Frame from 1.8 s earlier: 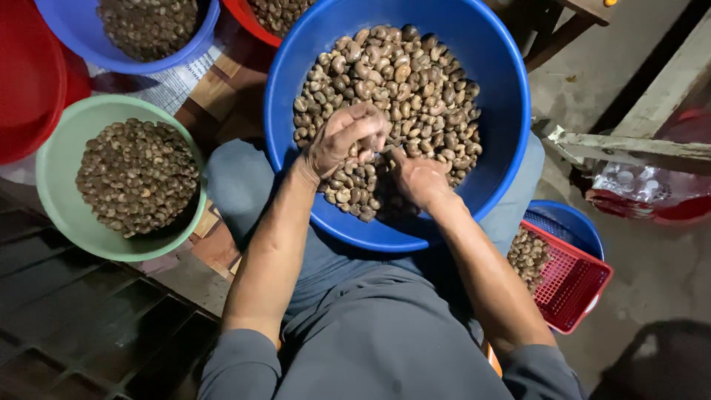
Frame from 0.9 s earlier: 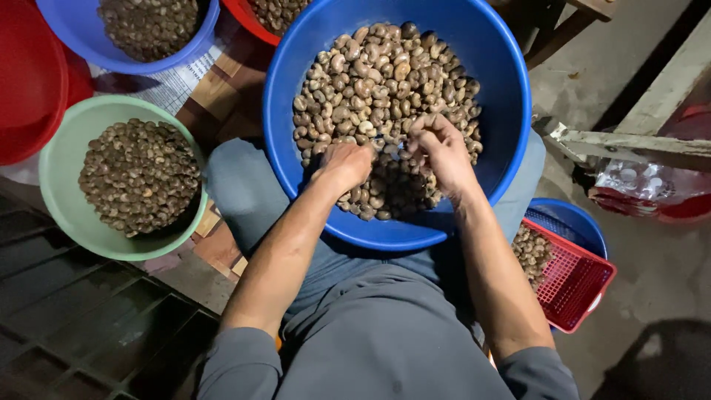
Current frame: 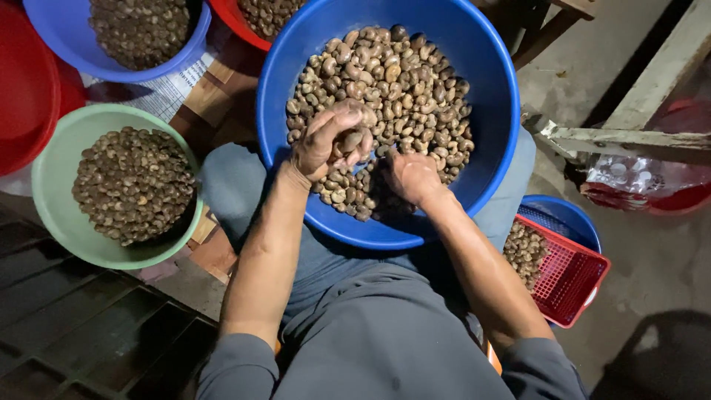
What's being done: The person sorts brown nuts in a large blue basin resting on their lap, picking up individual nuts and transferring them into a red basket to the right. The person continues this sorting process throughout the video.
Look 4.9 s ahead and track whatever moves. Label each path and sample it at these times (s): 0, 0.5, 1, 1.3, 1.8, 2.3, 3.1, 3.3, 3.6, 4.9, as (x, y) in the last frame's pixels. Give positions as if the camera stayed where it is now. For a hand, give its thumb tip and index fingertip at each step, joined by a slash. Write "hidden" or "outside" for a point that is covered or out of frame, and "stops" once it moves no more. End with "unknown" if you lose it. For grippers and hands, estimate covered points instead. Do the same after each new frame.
handful of brown nuts: hidden hidden hidden hidden (390, 175) (396, 170) (582, 261) hidden hidden hidden
left hand: (357, 113)/(364, 122) (373, 139)/(374, 141) (360, 164)/(365, 156) (356, 162)/(360, 142) (375, 120)/(369, 120) (403, 141)/(411, 138) (369, 134)/(362, 99) (374, 156)/(376, 127) (392, 164)/(401, 149) (348, 165)/(341, 160)
right hand: (395, 169)/(396, 164) (391, 171)/(399, 164) (390, 149)/(389, 145) (385, 174)/(378, 165) (375, 149)/(376, 157) (409, 118)/(400, 152) (614, 246)/(594, 251) (582, 263)/(573, 268) (587, 223)/(600, 217) (367, 157)/(371, 149)

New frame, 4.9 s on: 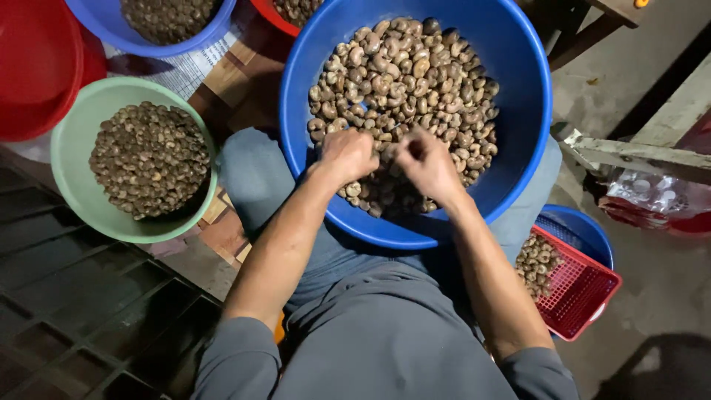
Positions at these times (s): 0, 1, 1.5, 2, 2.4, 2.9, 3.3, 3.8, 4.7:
handful of brown nuts: hidden (449, 139) hidden hidden hidden (443, 143) (398, 144) (425, 148) (437, 136)
left hand: (371, 158)/(365, 153) (371, 157)/(373, 148) (372, 156)/(373, 148) (372, 163)/(378, 153) (372, 162)/(377, 154) (369, 99)/(380, 104) (381, 119)/(377, 119) (388, 125)/(386, 117) (380, 120)/(383, 122)
right hand: (394, 152)/(398, 144) (468, 110)/(454, 115) (403, 160)/(416, 145) (421, 126)/(420, 135) (402, 164)/(416, 144) (456, 110)/(431, 108) (397, 143)/(400, 127) (424, 119)/(420, 122) (456, 104)/(429, 109)

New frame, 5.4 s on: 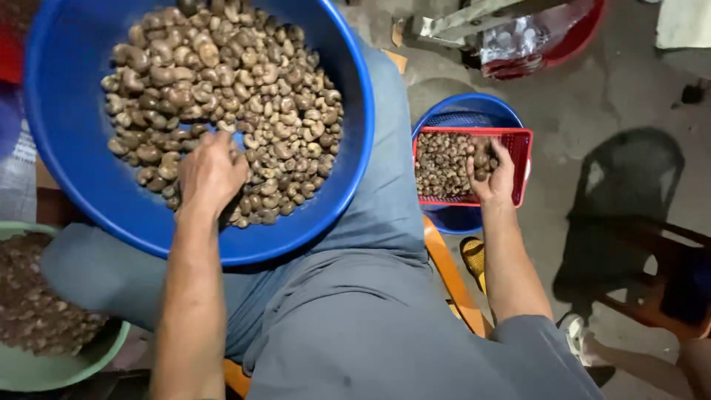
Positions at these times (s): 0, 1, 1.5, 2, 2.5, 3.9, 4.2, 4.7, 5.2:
left hand: (238, 159)/(230, 149) (196, 176)/(189, 175) (189, 170)/(188, 173) (141, 158)/(154, 151) (197, 157)/(189, 155) (210, 155)/(212, 151) (181, 144)/(201, 169) (138, 133)/(144, 127) (215, 157)/(220, 159)
right hand: (497, 136)/(487, 140) (241, 211)/(223, 214) (232, 194)/(234, 180) (227, 185)/(220, 163) (204, 142)/(210, 147) (217, 148)/(213, 134) (225, 159)/(233, 147) (211, 134)/(206, 135) (218, 145)/(223, 131)

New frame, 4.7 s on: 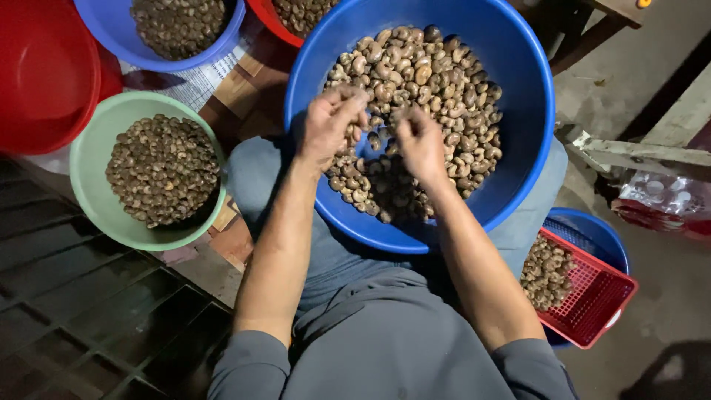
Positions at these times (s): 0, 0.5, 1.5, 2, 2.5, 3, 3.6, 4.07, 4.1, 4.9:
handful of brown nuts: hidden hidden hidden (384, 158) (541, 173) hidden hidden hidden hidden hidden
left hand: (362, 100)/(365, 97) (375, 144)/(372, 146) (380, 107)/(374, 116) (389, 126)/(403, 127) (391, 132)/(389, 129) (386, 176)/(382, 167) (374, 193)/(388, 174) (384, 146)/(389, 139) (380, 138)/(387, 133) (393, 157)/(391, 150)
right hand: (400, 127)/(395, 126) (390, 137)/(397, 128) (394, 153)/(399, 137) (396, 126)/(381, 129) (581, 150)/(543, 160) (604, 263)/(609, 270) (422, 195)/(425, 177) (416, 176)/(412, 166) (421, 172)/(417, 163) (404, 190)/(415, 172)

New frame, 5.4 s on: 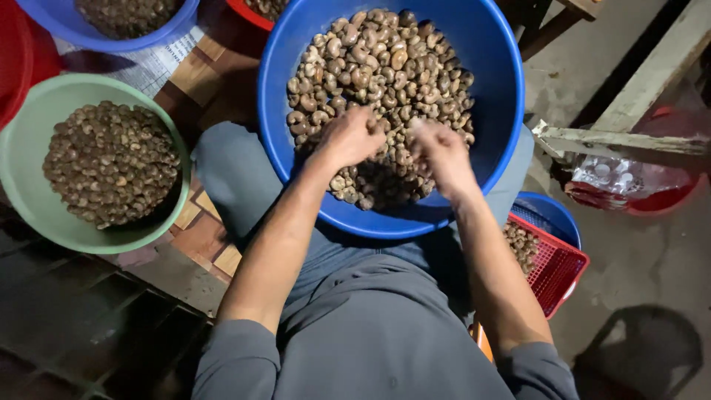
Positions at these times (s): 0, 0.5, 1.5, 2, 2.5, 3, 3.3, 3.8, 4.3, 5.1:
handful of brown nuts: hidden hidden (417, 141) (423, 134) (430, 127) (430, 137) (430, 143) (424, 138) hidden hidden
left hand: (378, 135)/(369, 137) (374, 102)/(369, 124) (362, 137)/(357, 132) (356, 115)/(350, 113) (355, 124)/(355, 113) (371, 112)/(364, 123) (373, 90)/(371, 106) (371, 133)/(369, 118) (375, 124)/(369, 124) (377, 134)/(374, 127)
right hand: (417, 126)/(417, 138) (388, 162)/(386, 141) (417, 123)/(408, 117) (382, 143)/(383, 134) (437, 92)/(420, 109) (390, 152)/(395, 133) (430, 108)/(418, 118) (426, 105)/(424, 114) (389, 146)/(397, 135) (397, 130)/(401, 130)

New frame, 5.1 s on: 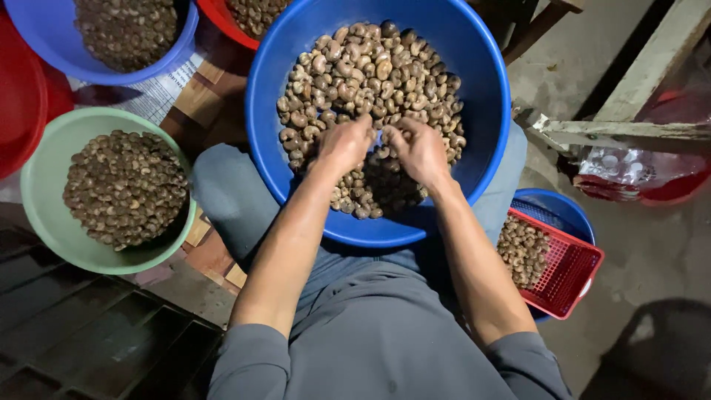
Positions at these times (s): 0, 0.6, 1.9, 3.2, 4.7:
handful of brown nuts: hidden hidden (409, 134) (393, 150) hidden
left hand: (369, 139)/(367, 132) (364, 107)/(362, 116) (372, 157)/(366, 155) (369, 115)/(378, 105) (353, 177)/(357, 166)
right hand: (387, 134)/(392, 133) (382, 157)/(385, 141) (416, 100)/(403, 102) (408, 103)/(384, 123) (507, 164)/(513, 148)

